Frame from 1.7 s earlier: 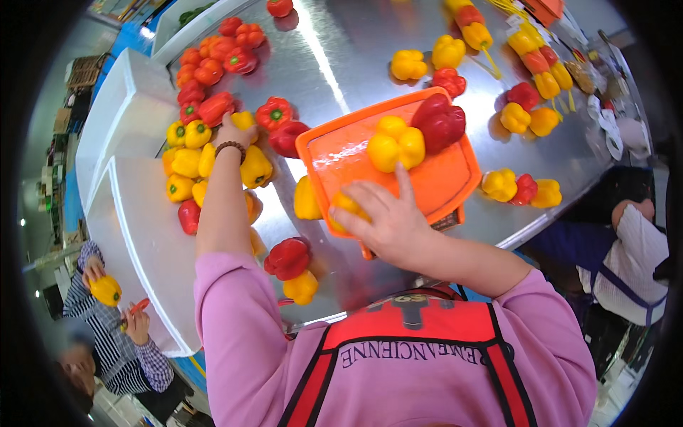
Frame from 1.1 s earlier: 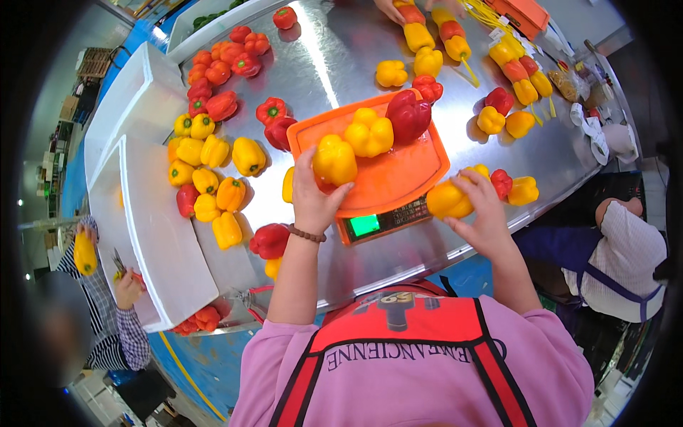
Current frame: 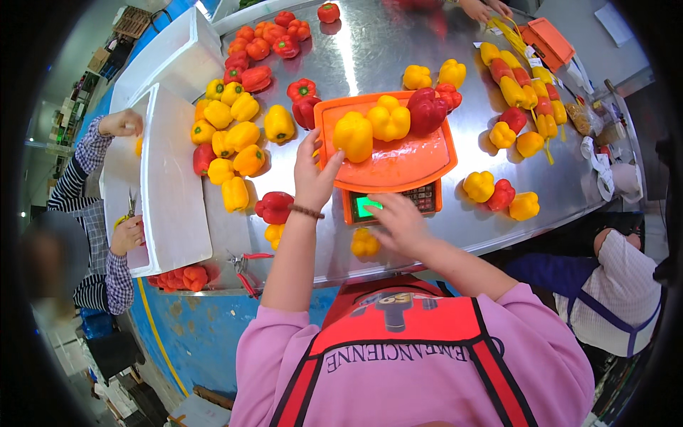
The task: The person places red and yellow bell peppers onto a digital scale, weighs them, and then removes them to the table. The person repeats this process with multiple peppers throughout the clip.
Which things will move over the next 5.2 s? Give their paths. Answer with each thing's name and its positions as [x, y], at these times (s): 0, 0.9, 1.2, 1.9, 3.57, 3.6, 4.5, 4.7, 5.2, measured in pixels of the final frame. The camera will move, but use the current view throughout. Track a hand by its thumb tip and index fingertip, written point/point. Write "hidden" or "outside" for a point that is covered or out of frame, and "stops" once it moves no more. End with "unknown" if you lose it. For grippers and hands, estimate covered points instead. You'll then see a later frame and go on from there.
small yellow bell pepper: [365, 242] [365, 242] [365, 242] [365, 242] [330, 234] stops
large yellow bell pepper: [353, 136] [353, 136] [352, 134] [352, 134] [364, 238] stops
lobed yellow bell pepper: [388, 118] [388, 118] [388, 118] [388, 118] [388, 118] [388, 118] [382, 119] [360, 132] [356, 132]
smooth yellow bell pepper: [218, 114] [218, 114] [218, 114] [219, 132] [345, 136] [345, 136] [450, 98] [426, 125] [425, 123]
left hand: [340, 153]/[319, 131] [267, 193]/[260, 205] [237, 174]/[225, 165] [226, 140]/[210, 128] [339, 243]/[321, 220] [337, 242]/[319, 219] [387, 140]/[367, 99] [372, 153]/[351, 109] [253, 195]/[260, 192]
right hand: [375, 232]/[368, 208] [358, 154]/[351, 117] [368, 150]/[366, 111] [414, 156]/[421, 132] [373, 252]/[362, 227] [372, 252]/[361, 226] [457, 101]/[464, 83] [425, 131]/[432, 106] [482, 148]/[479, 144]

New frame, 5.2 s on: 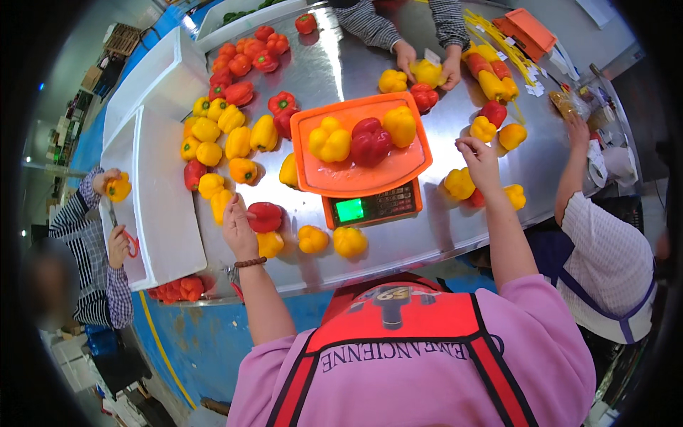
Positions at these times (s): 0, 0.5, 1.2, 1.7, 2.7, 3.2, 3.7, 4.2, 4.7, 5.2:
lobed yellow bell pepper: [330, 140] [330, 140] [330, 140] [330, 140] [330, 140] [330, 140] [330, 142] [332, 141] [431, 95] [428, 105]
dark red bell pepper: [369, 142] [369, 142] [369, 142] [369, 142] [369, 142] [369, 142] [367, 145] [407, 80] [413, 80] [413, 80]
smooth yellow bell pepper: [399, 126] [399, 126] [399, 126] [399, 126] [400, 124] [436, 86] [440, 91] stops
left hand: [240, 206]/[247, 203] [237, 235]/[238, 237] [268, 212]/[245, 201] [278, 197]/[240, 168] [284, 207]/[251, 184] [253, 211]/[227, 200] [337, 166]/[309, 127] [348, 160]/[315, 122] [368, 137]/[340, 97] [304, 194]/[285, 169]
right hand: [460, 145]/[457, 142] [429, 147]/[433, 134] [414, 145]/[423, 140] [466, 283]/[468, 273] [414, 137]/[415, 99] [431, 97]/[443, 75] [373, 164]/[362, 119] [396, 87]/[400, 56] [422, 108]/[440, 79] [405, 88]/[410, 80]

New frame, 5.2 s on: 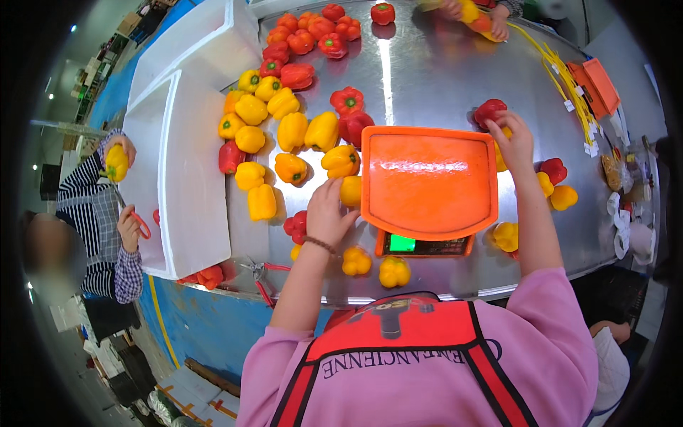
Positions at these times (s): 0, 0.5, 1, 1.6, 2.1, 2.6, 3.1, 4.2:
large yellow bell pepper: [394, 272] [394, 272] [394, 272] [394, 272] [390, 273] [469, 177] stops
bright red bell pepper: [347, 101] [346, 99] [334, 93] [432, 159] [442, 148] stops
green-stemmed yellow bell pepper: [340, 161] [340, 161] [340, 161] [340, 161] [340, 161] [340, 161] [328, 147] [276, 170]
left hand: [356, 211]/[340, 180] [341, 198]/[330, 177] [330, 169]/[312, 144] [383, 189]/[358, 151] [354, 256]/[346, 241] [328, 210]/[314, 194] [336, 154]/[311, 137] [266, 207]/[271, 197]
right hand: [487, 127]/[494, 119] [342, 104]/[359, 81] [333, 115]/[339, 65] [429, 187]/[441, 147] [391, 287]/[385, 261] [466, 190]/[488, 153] [499, 240]/[503, 228] [454, 279]/[455, 266]

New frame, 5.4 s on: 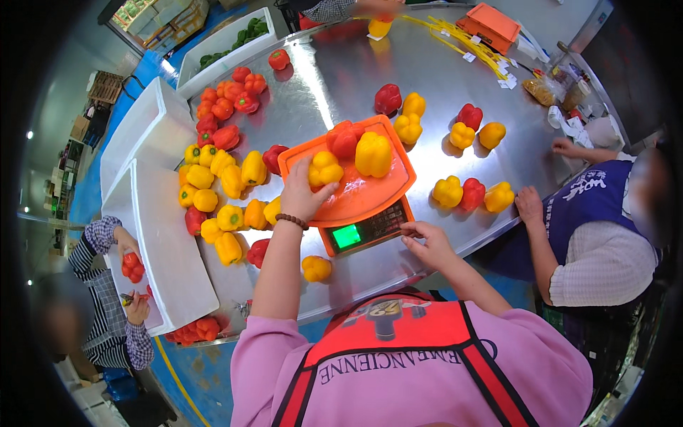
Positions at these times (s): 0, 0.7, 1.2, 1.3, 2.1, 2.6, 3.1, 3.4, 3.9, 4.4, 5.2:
large yellow bell pepper: [374, 154] [374, 154] [373, 154] [376, 154] [377, 166] [445, 85] stops
bright red bell pepper: [346, 140] [346, 140] [346, 140] [346, 140] [346, 140] [346, 140] [343, 146] [408, 61] [413, 76] stops
squat lobed yellow bell pepper: [324, 169] [322, 169] [322, 169] [322, 169] [322, 169] [322, 169] [325, 172] [308, 177] [336, 152] [435, 91] [427, 93]
left hand: [331, 185]/[307, 157] [220, 245]/[224, 241] [243, 237]/[236, 228] [251, 232]/[246, 224] [361, 180]/[350, 154] [317, 193]/[294, 167] [333, 195]/[313, 165] [318, 198]/[295, 170] [346, 173]/[317, 132] [323, 170]/[281, 136] [287, 162]/[267, 153]
right hand: [405, 239]/[403, 226] [393, 240]/[391, 231] [375, 161]/[384, 128] [377, 157]/[384, 131] [408, 143]/[383, 143] [441, 83]/[457, 74] [358, 159]/[335, 131] [401, 73]/[410, 52] [366, 157]/[340, 116] [435, 101]/[439, 76] [400, 142]/[396, 128]

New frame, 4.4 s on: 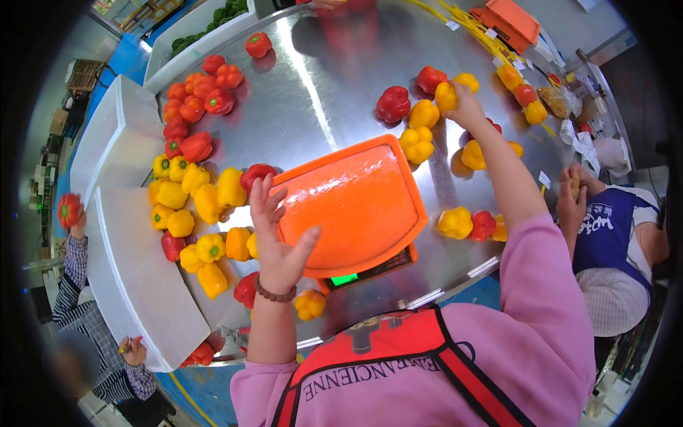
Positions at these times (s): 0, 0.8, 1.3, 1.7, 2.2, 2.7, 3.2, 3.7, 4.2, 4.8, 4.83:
large dark red bell pepper: [257, 176] [263, 174] [239, 230] [323, 297] [370, 182] [368, 183] [349, 190] stops
long yellow bell pepper: [208, 203] [208, 203] [208, 203] [208, 203] [210, 201] [206, 209] [304, 214] [286, 198] stops
round yellow bell pepper: [180, 223] [180, 223] [180, 223] [180, 223] [180, 223] [180, 223] [180, 223] [183, 222] [324, 246] [328, 235] [328, 235]
left hand: [319, 229]/[259, 180] [269, 181]/[245, 169] [210, 231]/[232, 206] [310, 296]/[294, 261] [218, 215]/[194, 203] [212, 218]/[203, 194] [305, 223]/[286, 183] [188, 230]/[172, 215] [325, 263]/[322, 228] [220, 282]/[208, 269] [223, 280]/[209, 267]
right hand: [446, 108]/[454, 78] [411, 175]/[407, 157] [371, 228]/[364, 211] [335, 297]/[313, 247] [380, 199]/[394, 164] [379, 203]/[395, 170] [367, 207]/[378, 173] [404, 198]/[410, 172] [412, 230]/[415, 208] [423, 281]/[424, 264] [422, 281]/[423, 264]

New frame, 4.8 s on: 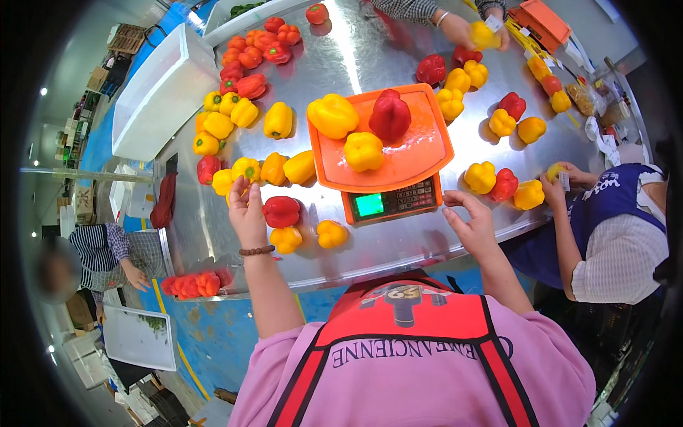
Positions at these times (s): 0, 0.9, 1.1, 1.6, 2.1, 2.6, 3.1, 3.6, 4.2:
long yellow bell pepper: [332, 116] [350, 133] [350, 133] [343, 129] [342, 111] [342, 111] [348, 111] [257, 134] [255, 142]
round yellow bell pepper: [364, 152] [444, 139] [426, 122] stops
left hand: [254, 185]/[244, 174] [357, 145]/[329, 116] [360, 146]/[329, 116] [341, 134]/[316, 115] [307, 138]/[291, 127] [293, 162]/[278, 153] [356, 132]/[324, 96] [268, 139]/[244, 124] [255, 119]/[236, 106]
right hand: [446, 211]/[448, 195] [430, 154]/[449, 121] [421, 141]/[434, 104] [459, 153]/[475, 128] [466, 157]/[474, 140] [462, 150]/[466, 137] [427, 140]/[444, 106] [429, 142]/[445, 109] [430, 144]/[448, 113]

